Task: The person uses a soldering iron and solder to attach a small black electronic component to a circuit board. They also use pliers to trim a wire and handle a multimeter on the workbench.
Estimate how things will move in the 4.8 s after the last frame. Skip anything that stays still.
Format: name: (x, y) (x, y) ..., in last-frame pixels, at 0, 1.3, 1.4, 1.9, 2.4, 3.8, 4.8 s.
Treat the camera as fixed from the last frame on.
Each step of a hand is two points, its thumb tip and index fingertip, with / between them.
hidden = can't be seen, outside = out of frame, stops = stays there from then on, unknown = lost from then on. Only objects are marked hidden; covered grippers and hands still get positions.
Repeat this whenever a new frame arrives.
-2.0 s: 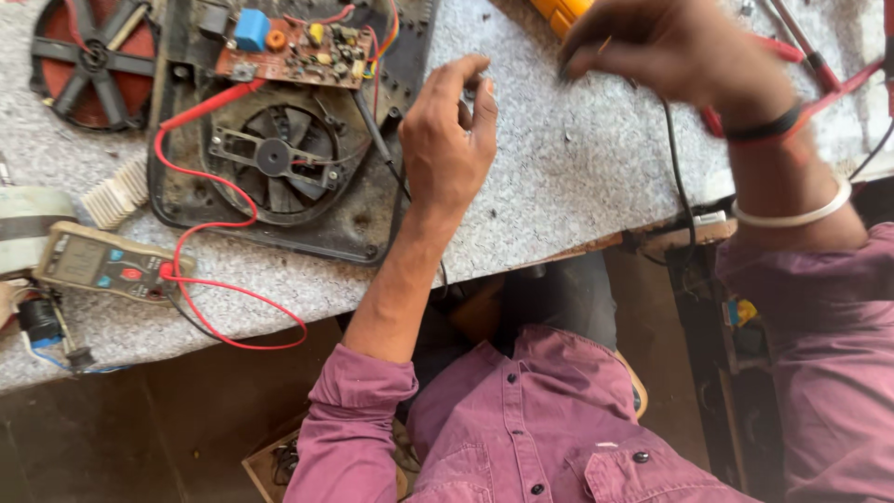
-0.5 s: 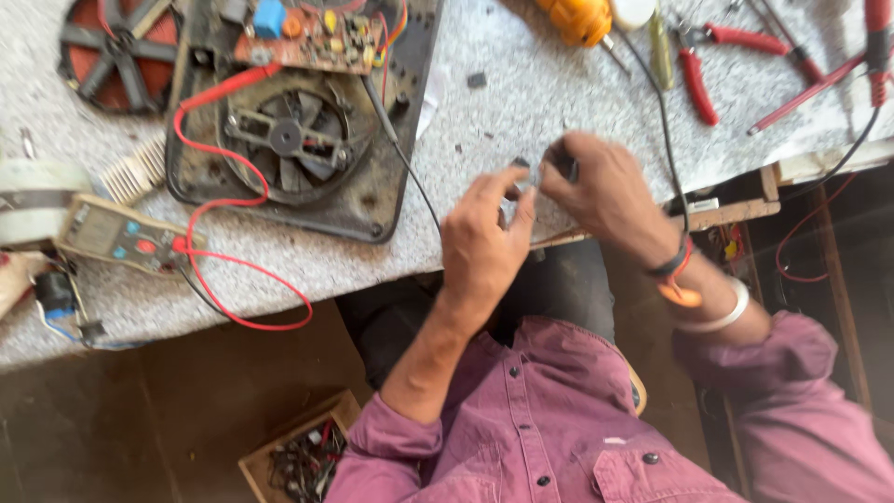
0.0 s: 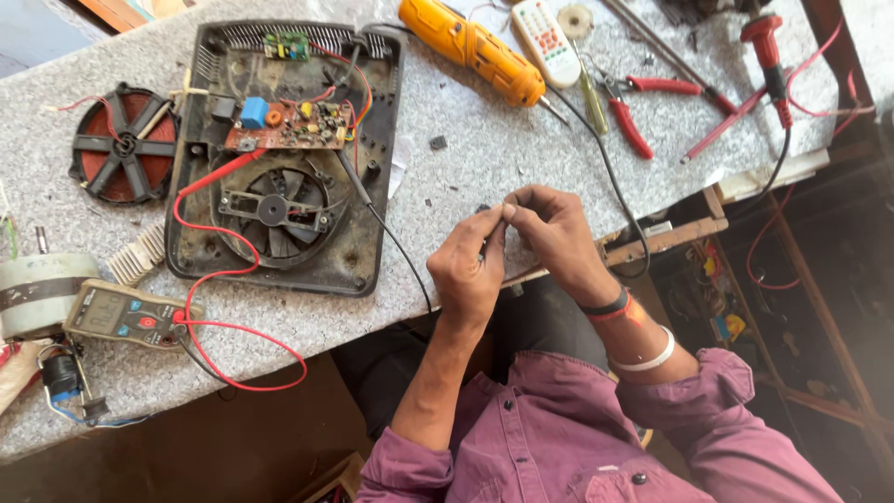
wooden tool drawer: (665, 229) (646, 233) (639, 229) (662, 243) (657, 254) (678, 327) (683, 318)
left hand: (502, 218)/(497, 205) (495, 215)/(489, 208) (493, 213)/(488, 205) (486, 233)/(481, 223) (614, 298)/(622, 290) (616, 300)/(617, 295) (618, 289)/(615, 281)
right hand: (508, 209)/(504, 213) (680, 237)/(647, 219) (669, 233)/(632, 222) (642, 266)/(637, 253) (657, 267)/(640, 261) (722, 378)/(729, 379) (710, 401)/(719, 394)

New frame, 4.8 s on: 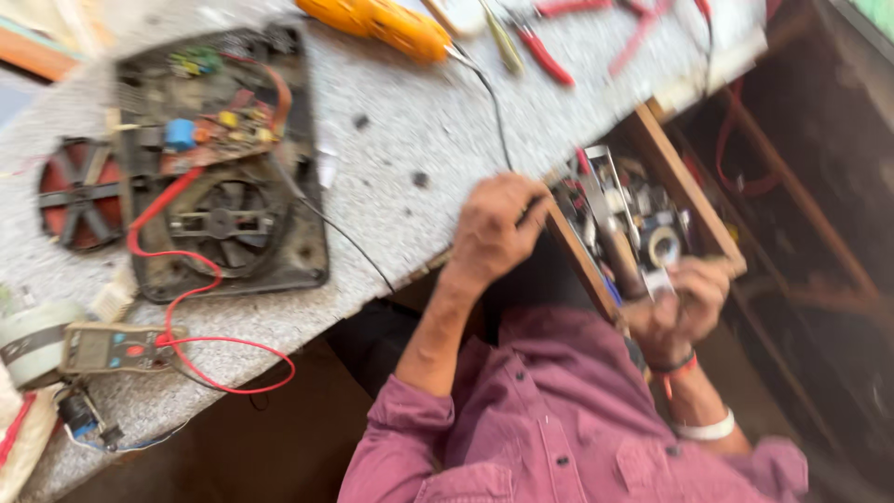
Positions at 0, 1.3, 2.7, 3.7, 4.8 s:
red-handled soldering iron: outside outside outside (814, 85) (587, 131)
small white solder spool: (658, 284) hidden (447, 95) (447, 95) (367, 178)
wooden tool drawer: (636, 217) (602, 153) stops
left hand: (549, 201)/(542, 194) (418, 196)/(406, 195) (369, 186)/(358, 179) (374, 183)/(360, 164) (353, 172)/(379, 158)
right hand: (667, 288)/(675, 279) (427, 137)/(395, 141) unknown

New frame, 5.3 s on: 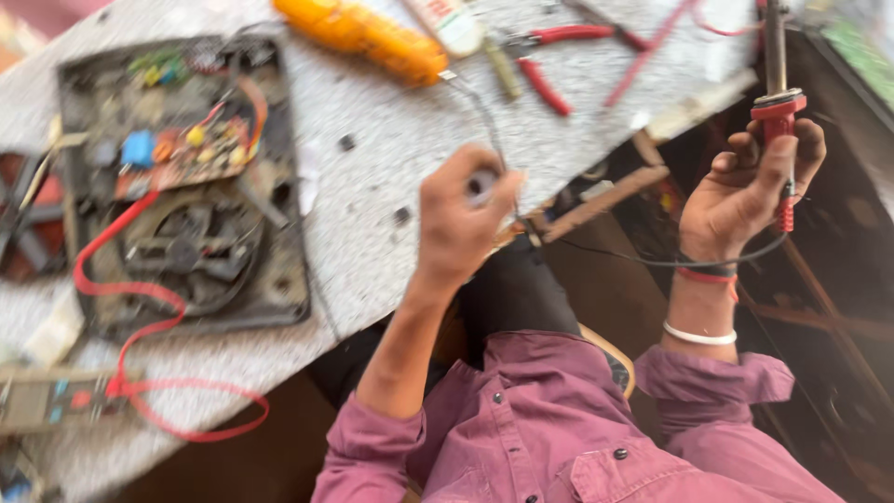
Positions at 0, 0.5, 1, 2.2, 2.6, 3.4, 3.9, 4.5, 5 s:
red-handled soldering iron: (778, 115) (850, 180) (802, 97) (802, 195) (831, 216) (701, 179) (611, 154) (866, 70) outside
left hand: (516, 177)/(503, 176) (684, 73)/(678, 68) (661, 22)/(650, 29) (487, 278)/(469, 283) (474, 221)/(440, 205) (478, 213)/(462, 202) (444, 314)/(440, 328) (593, 211)/(587, 184) (662, 61)/(648, 64)
right hand: (792, 140)/(793, 128) (854, 193)/(868, 176) (801, 93)/(793, 108) (816, 202)/(828, 181) (859, 212)/(883, 185) outside (651, 132)/(620, 159) outside/(857, 91) outside

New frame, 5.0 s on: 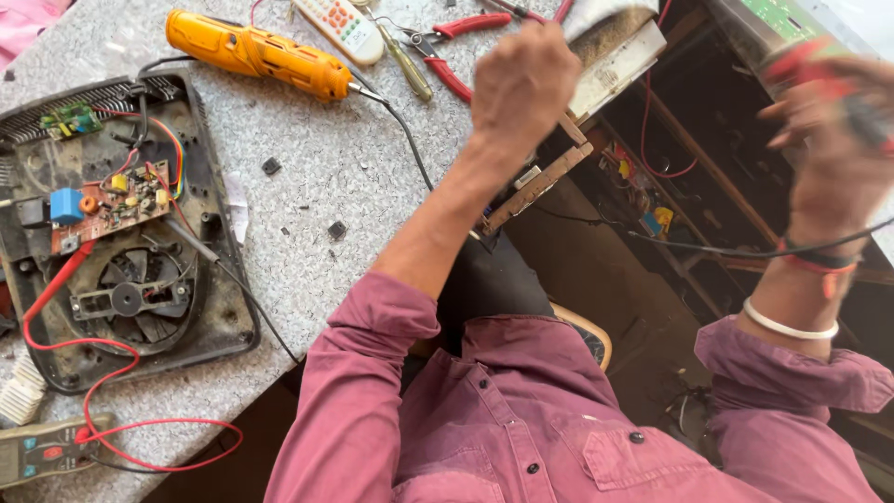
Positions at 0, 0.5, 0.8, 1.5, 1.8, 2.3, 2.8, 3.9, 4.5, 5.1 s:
red-handled soldering iron: (810, 70) (661, 68) (681, 57) (539, 160) (437, 128) (304, 177) (290, 177) (453, 131) (452, 148) (445, 145)
small white solder spool: hidden hidden hidden (287, 295) (253, 305) (264, 287) (284, 273) hidden (246, 297) (257, 287)
left hand: (562, 46)/(549, 51) (548, 35)/(535, 41) (552, 31)/(539, 42) (312, 284)/(298, 270) (274, 297)/(235, 273) (293, 294)/(250, 243) (315, 278)/(282, 233) (222, 285)/(246, 284) (273, 257)/(259, 266) (288, 245)/(267, 251)
right hand: (811, 86)/(816, 70) (669, 65)/(661, 53) (672, 56)/(686, 58) (560, 129)/(554, 173) (485, 113)/(435, 127) (318, 265)/(338, 235) (313, 271)/(319, 236) (524, 108)/(467, 125) (487, 116)/(468, 160) (479, 106)/(457, 165)

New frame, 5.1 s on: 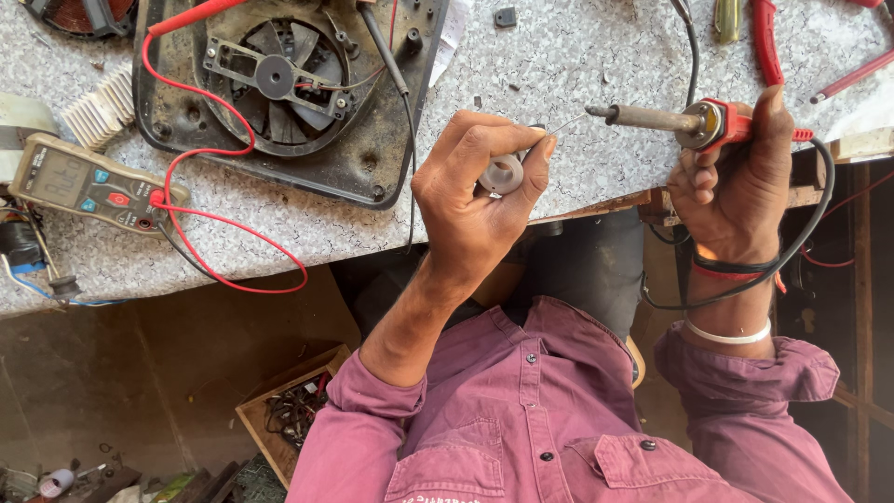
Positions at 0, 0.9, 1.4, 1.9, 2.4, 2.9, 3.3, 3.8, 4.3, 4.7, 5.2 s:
red-handled soldering iron: (712, 124) (710, 123) (730, 100) (725, 97) (727, 98) (725, 99) (731, 94) (733, 94) (728, 95) stops
small white solder spool: (501, 173) (503, 157) hidden hidden hidden hidden (431, 99) stops
small black electronic component: (534, 135) (534, 135) (534, 135) (534, 135) (534, 135) (534, 135) (535, 134) (544, 119) stops
left hand: (556, 145)/(538, 139) (552, 132)/(534, 127) (482, 133)/(484, 114) (456, 91)/(463, 67) (499, 121)/(500, 117) (491, 118)/(493, 109) (543, 150)/(526, 121) (525, 124)/(510, 111) (493, 129)/(497, 126) (493, 128)/(492, 127) (505, 117)/(501, 115)
right hand: (791, 104)/(716, 155) (791, 99)/(713, 148) (805, 102)/(726, 127) (801, 107)/(727, 143) (803, 103)/(724, 130) (801, 109)/(724, 129) (800, 114)/(729, 126) (801, 114)/(729, 128) (798, 115)/(730, 121) (798, 120)/(727, 121) (795, 123)/(727, 122)

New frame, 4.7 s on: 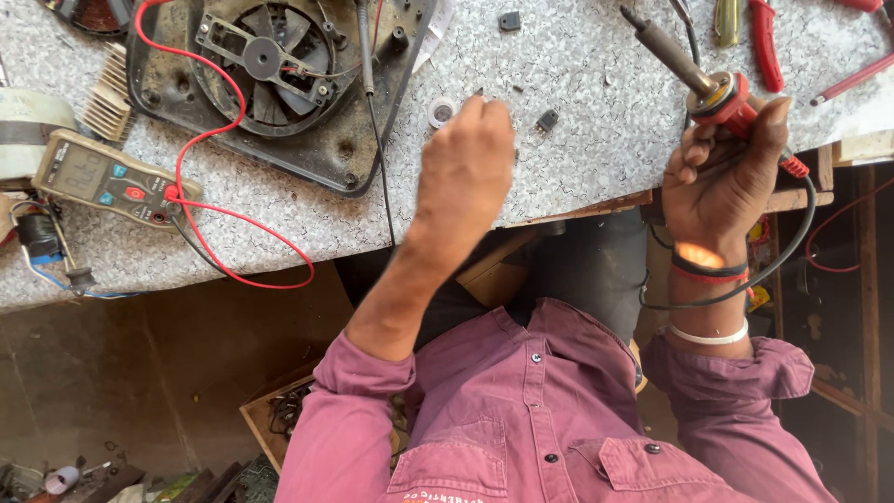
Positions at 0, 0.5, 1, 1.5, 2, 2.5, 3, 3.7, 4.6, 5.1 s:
red-handled soldering iron: (724, 101) (723, 103) (723, 104) (725, 99) (688, 176) (662, 191) (660, 185) (648, 183) (655, 170) (652, 169)
left hand: (496, 128)/(495, 127) (508, 117)/(504, 115) (492, 120)/(497, 116) (502, 129)/(497, 117) (518, 142)/(510, 141) stops
right hand: (793, 121)/(724, 122) (791, 123)/(724, 123) (792, 121)/(724, 122) (791, 122)/(723, 119) (705, 194)/(710, 176) (662, 213)/(690, 190) (663, 208)/(686, 177) (652, 202)/(676, 174) (689, 169)/(673, 175) (687, 169)/(671, 175)

